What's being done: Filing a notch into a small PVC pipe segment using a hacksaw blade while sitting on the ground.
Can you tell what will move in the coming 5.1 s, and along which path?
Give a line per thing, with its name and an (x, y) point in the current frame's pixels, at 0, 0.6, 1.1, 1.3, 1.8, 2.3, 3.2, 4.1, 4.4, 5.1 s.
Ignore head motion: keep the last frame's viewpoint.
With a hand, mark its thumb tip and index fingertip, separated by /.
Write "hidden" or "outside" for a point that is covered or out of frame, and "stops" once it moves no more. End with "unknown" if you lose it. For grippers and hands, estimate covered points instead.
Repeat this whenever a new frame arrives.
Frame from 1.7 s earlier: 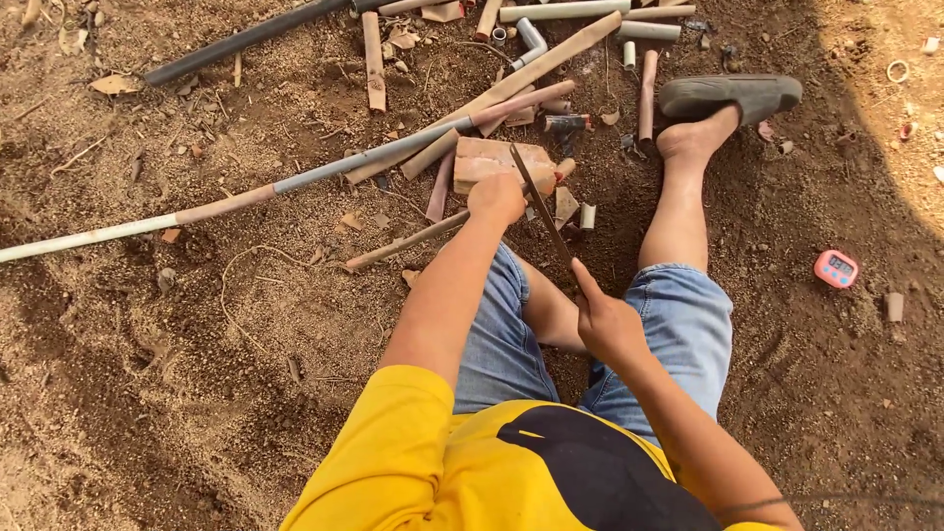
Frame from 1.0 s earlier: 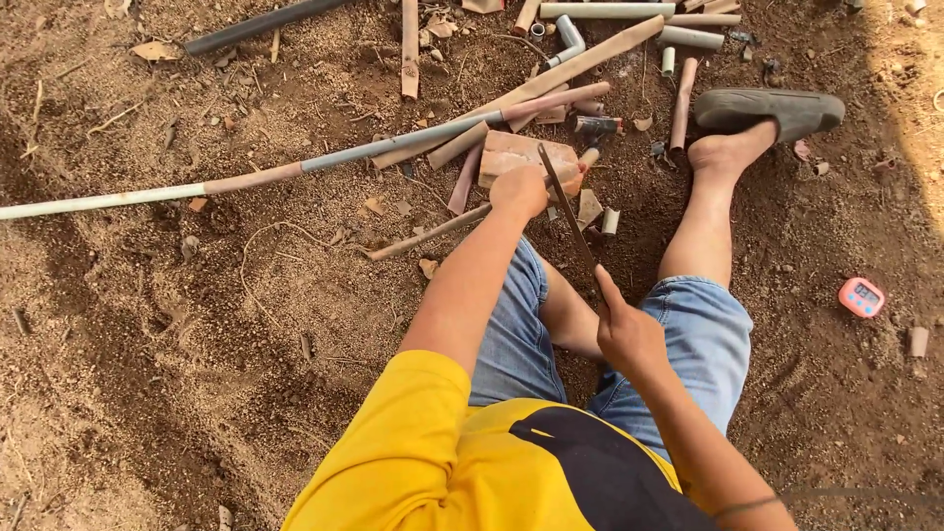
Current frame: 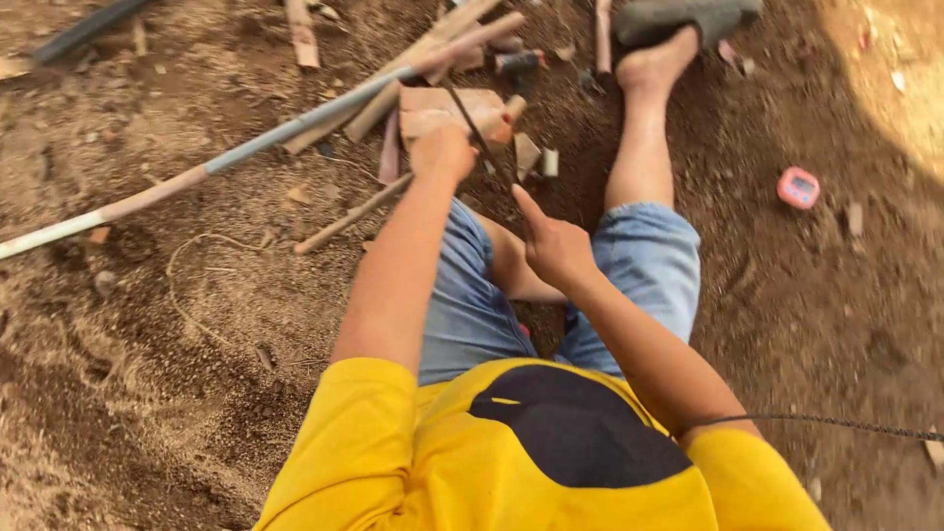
dark hacksaw blade: (484, 145) (475, 143) (475, 151) (467, 140) (478, 169) (479, 175) (471, 149) (481, 167) (486, 166) (480, 162)
thin tan PVC pipe: (407, 180) (390, 191) (386, 183) (391, 190) (389, 191) (392, 193) stops
left hand: (468, 152)/(452, 149) (460, 155)/(443, 155) (458, 155)/(441, 156) (457, 154)/(440, 152) (451, 163)/(441, 164) (451, 166)/(439, 163) (456, 168)/(442, 163) (459, 167)/(445, 166) stops
right hand: (536, 228)/(518, 190) (519, 227)/(505, 182) (528, 239)/(515, 195) (516, 227)/(504, 181) (531, 257)/(519, 216) (535, 271)/(524, 230) (524, 239)/(509, 197) (533, 252)/(517, 214) (539, 252)/(525, 213) (538, 242)/(519, 205)

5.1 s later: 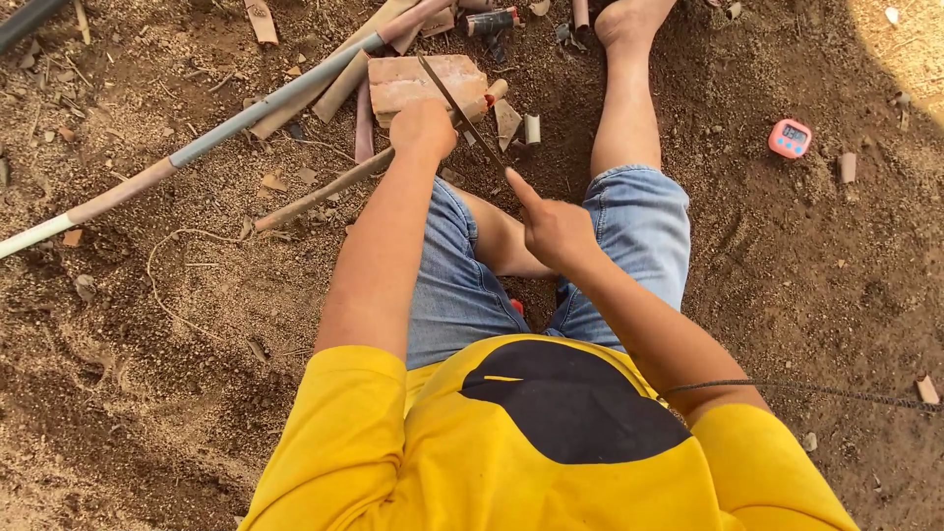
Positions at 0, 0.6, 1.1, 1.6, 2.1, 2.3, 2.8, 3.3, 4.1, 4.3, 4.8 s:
dark hacksaw blade: (469, 125) (479, 143) (471, 136) (466, 123) (476, 144) (466, 126) (487, 167) (486, 169) (474, 144) (468, 131) (471, 136)
right hand: (532, 211)/(512, 172) (539, 240)/(528, 199) (527, 217)/(517, 197) (514, 185)/(500, 180) (532, 215)/(518, 221) (515, 191)/(499, 198) (535, 240)/(517, 244) (544, 243)/(526, 234) (530, 211)/(512, 213) (513, 189)/(498, 193) (523, 199)/(507, 204)

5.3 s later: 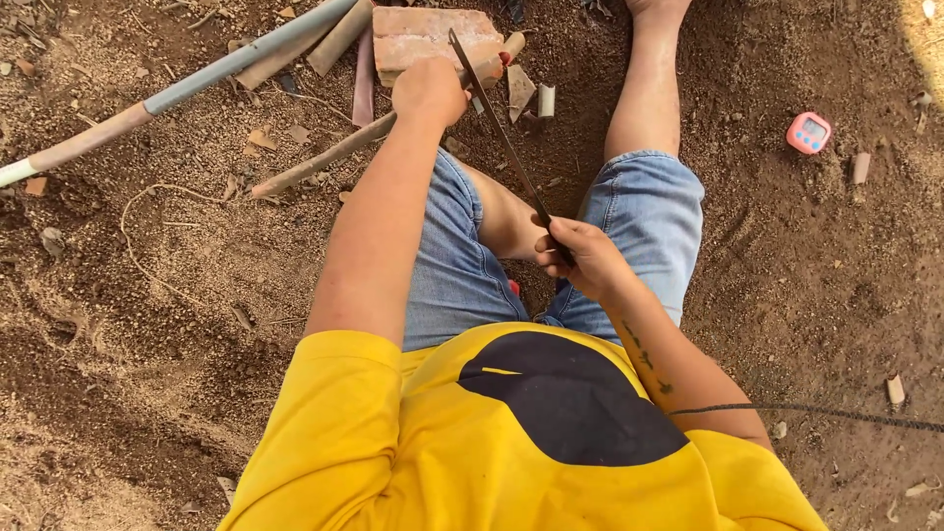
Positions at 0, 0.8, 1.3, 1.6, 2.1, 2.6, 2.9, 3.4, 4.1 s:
dark hacksaw blade: (500, 131) (490, 120) (492, 125) (482, 99) (496, 129) (492, 123) (485, 107) (500, 139) (489, 117)
thin tan PVC pipe: (388, 122) (366, 123) (372, 125) (377, 122) (382, 122) (382, 123) (381, 124) (383, 126) (372, 124)
right hand: (554, 219)/(535, 219) (539, 197)/(530, 210) (546, 209)/(530, 214) (532, 170)/(516, 175) (549, 216)/(531, 216) (545, 214)/(527, 211) (537, 190)/(520, 193) (553, 221)/(535, 222) (543, 203)/(528, 208)

